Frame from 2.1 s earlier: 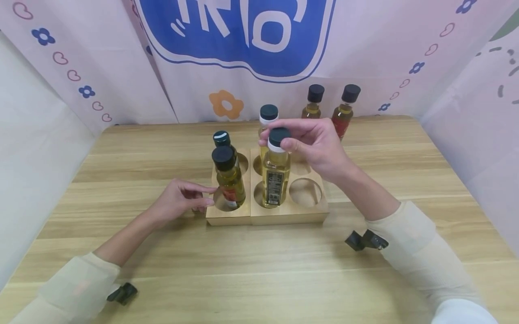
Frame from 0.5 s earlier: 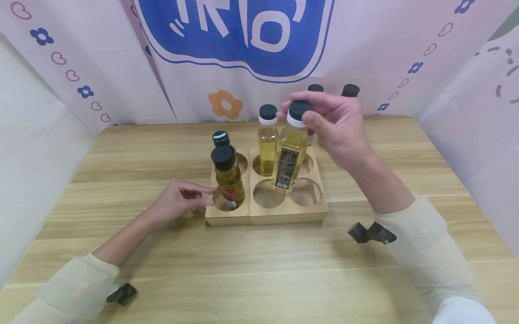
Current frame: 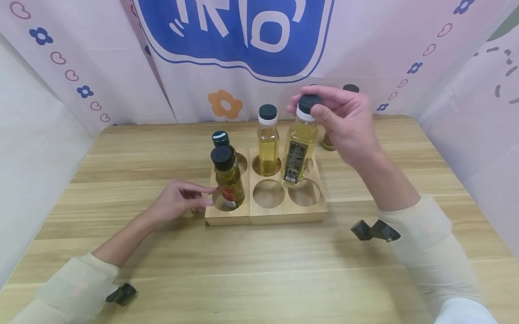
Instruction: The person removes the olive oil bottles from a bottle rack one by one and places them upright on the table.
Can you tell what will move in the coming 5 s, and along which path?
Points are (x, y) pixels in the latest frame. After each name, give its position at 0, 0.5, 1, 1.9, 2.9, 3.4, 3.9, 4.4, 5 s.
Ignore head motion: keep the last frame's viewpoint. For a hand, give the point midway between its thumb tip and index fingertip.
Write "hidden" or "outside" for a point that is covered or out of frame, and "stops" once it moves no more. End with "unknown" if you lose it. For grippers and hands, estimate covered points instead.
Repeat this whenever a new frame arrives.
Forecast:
clear oil bottle with green cap: (300, 143) (303, 138) (306, 130) (306, 117) (296, 110) (291, 106) (287, 106) (285, 110) (281, 114)
right hand: (298, 100) (301, 95) (305, 85) (308, 70) (298, 63) (289, 60) (282, 64) (277, 73) (271, 80)

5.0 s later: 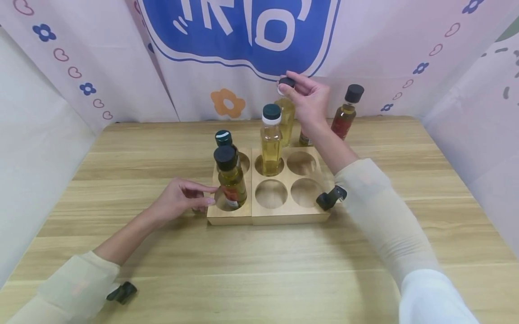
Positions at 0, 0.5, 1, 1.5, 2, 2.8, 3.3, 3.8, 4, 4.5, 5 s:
right hand: (276, 79) (275, 81) (275, 81) (275, 81) (276, 78) (278, 79) (274, 86) (266, 102) (262, 108) stops

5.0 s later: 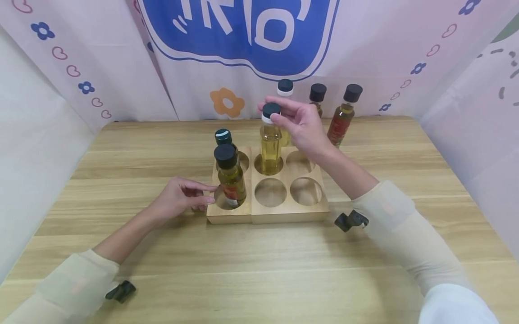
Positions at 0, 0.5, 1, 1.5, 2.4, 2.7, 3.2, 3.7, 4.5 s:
clear oil bottle with green cap: (271, 140) (271, 140) (271, 141) (271, 141) (271, 137) (270, 135) (270, 134) (269, 132) (270, 124)
right hand: (260, 108) (261, 111) (261, 111) (260, 110) (261, 101) (261, 98) (260, 95) (261, 91) (262, 82)

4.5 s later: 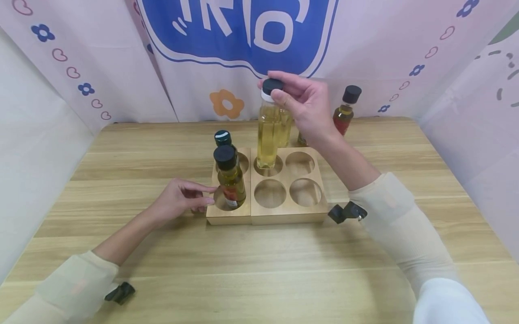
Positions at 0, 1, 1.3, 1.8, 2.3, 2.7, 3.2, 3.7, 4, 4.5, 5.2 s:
clear oil bottle with green cap: (269, 125) (265, 113) (261, 109) (257, 107) (255, 110) (252, 115) stops
right hand: (261, 84) (259, 70) (255, 67) (251, 65) (246, 70) (242, 79) (240, 86) (239, 87) (239, 87) (237, 89) (260, 113)

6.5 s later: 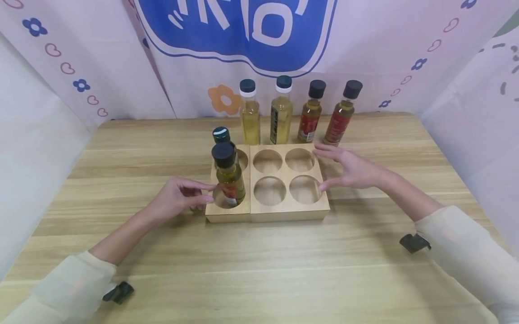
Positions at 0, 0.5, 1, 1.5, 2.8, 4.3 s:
left hand: (207, 194) (207, 195) (204, 181) (205, 162) (221, 159) (226, 151)

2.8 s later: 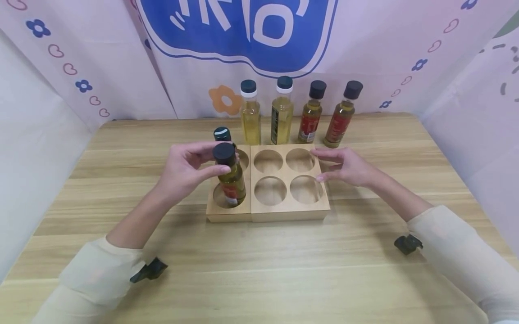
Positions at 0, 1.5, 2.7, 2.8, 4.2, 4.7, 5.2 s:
red-label oil bottle with black cap: (230, 176) (231, 172) (225, 161) (224, 159) (220, 161) (219, 160) (210, 154)
left hand: (222, 159) (227, 151) (215, 130) (214, 128) (213, 130) (215, 127) (201, 120)

